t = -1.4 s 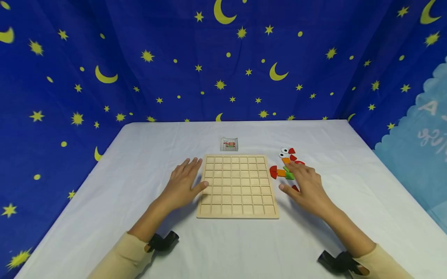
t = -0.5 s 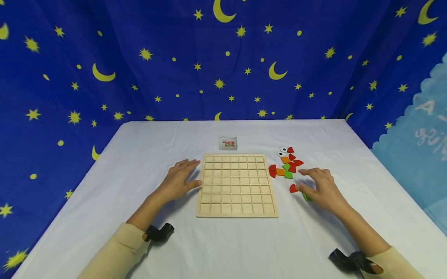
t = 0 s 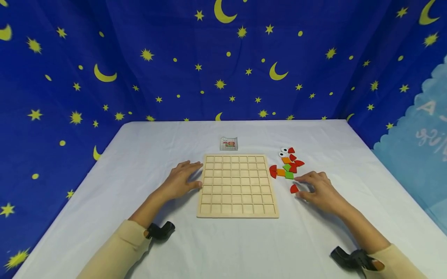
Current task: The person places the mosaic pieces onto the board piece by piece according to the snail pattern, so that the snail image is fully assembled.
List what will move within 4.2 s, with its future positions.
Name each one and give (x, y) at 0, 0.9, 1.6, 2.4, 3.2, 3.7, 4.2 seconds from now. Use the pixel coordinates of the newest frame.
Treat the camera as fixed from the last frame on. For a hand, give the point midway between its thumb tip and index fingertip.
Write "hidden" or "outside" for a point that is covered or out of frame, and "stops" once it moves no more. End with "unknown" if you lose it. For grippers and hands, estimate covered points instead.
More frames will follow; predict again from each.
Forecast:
red quarter-circle tile: (294, 189) (294, 189) (295, 192) (287, 184) (256, 171) stops
right hand: (294, 188) (293, 190) (291, 194) (283, 187) (252, 173) stops

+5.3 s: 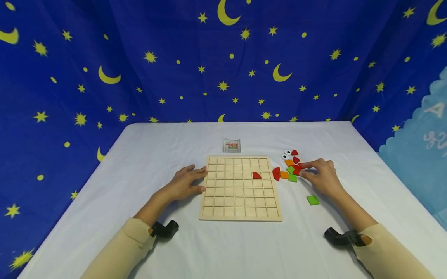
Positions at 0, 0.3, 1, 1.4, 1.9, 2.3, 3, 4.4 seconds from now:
red quarter-circle tile: (296, 172) (296, 172) (297, 171) (295, 183) (290, 190) (290, 192) (284, 192) (263, 182)
right hand: (300, 171) (302, 173) (299, 173) (296, 185) (291, 192) (292, 196) (285, 194) (263, 184)

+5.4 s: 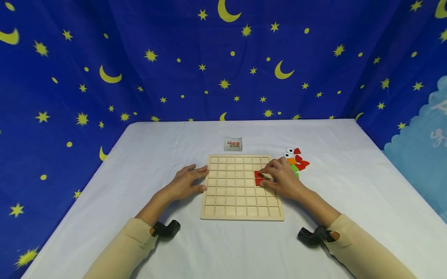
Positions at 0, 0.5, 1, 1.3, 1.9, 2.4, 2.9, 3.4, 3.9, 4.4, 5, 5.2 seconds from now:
orange square tile: (286, 173) (286, 173) (286, 173) (286, 173) (286, 172) (286, 171) (268, 172) (251, 172) stops
right hand: (258, 179) (268, 175) (291, 172) (287, 173) (285, 174) (284, 173) (266, 173) (249, 173) (246, 174) (247, 174) (266, 164) (277, 161)

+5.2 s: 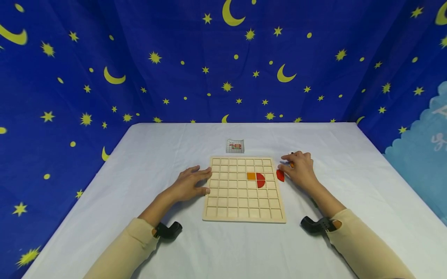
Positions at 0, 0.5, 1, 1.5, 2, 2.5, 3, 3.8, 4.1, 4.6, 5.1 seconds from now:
orange square tile: (293, 163) (292, 163) (295, 166) (295, 165) (292, 166) (268, 175) (253, 182) stops
right hand: (279, 163) (292, 162) (296, 167) (295, 166) (292, 166) (266, 176) (251, 183) (251, 184) (264, 179) (284, 177) (283, 179)

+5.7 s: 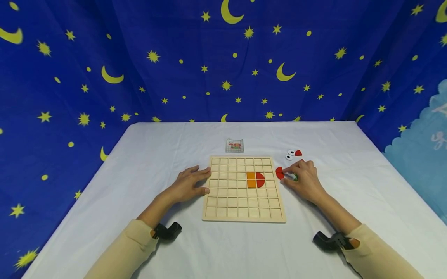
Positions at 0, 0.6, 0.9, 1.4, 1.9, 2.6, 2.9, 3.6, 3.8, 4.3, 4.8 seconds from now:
red quarter-circle tile: (279, 170) (279, 170) (279, 170) (279, 170) (279, 170) (279, 170) (276, 166) (247, 172) (244, 174) stops
right hand: (281, 177) (281, 180) (281, 180) (282, 177) (283, 170) (281, 169) (278, 168) (248, 173) (244, 173) stops

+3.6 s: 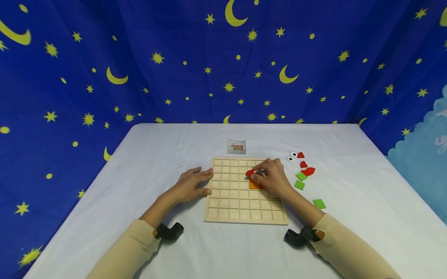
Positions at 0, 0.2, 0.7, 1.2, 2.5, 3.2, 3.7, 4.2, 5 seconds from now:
red quarter-circle tile: (283, 179) (283, 179) (283, 179) (283, 179) (282, 179) (282, 178) (282, 178) (272, 176) (247, 184)
right hand: (250, 174) (246, 175) (244, 176) (244, 176) (282, 180) (283, 181) (282, 179) (272, 178) (246, 185)

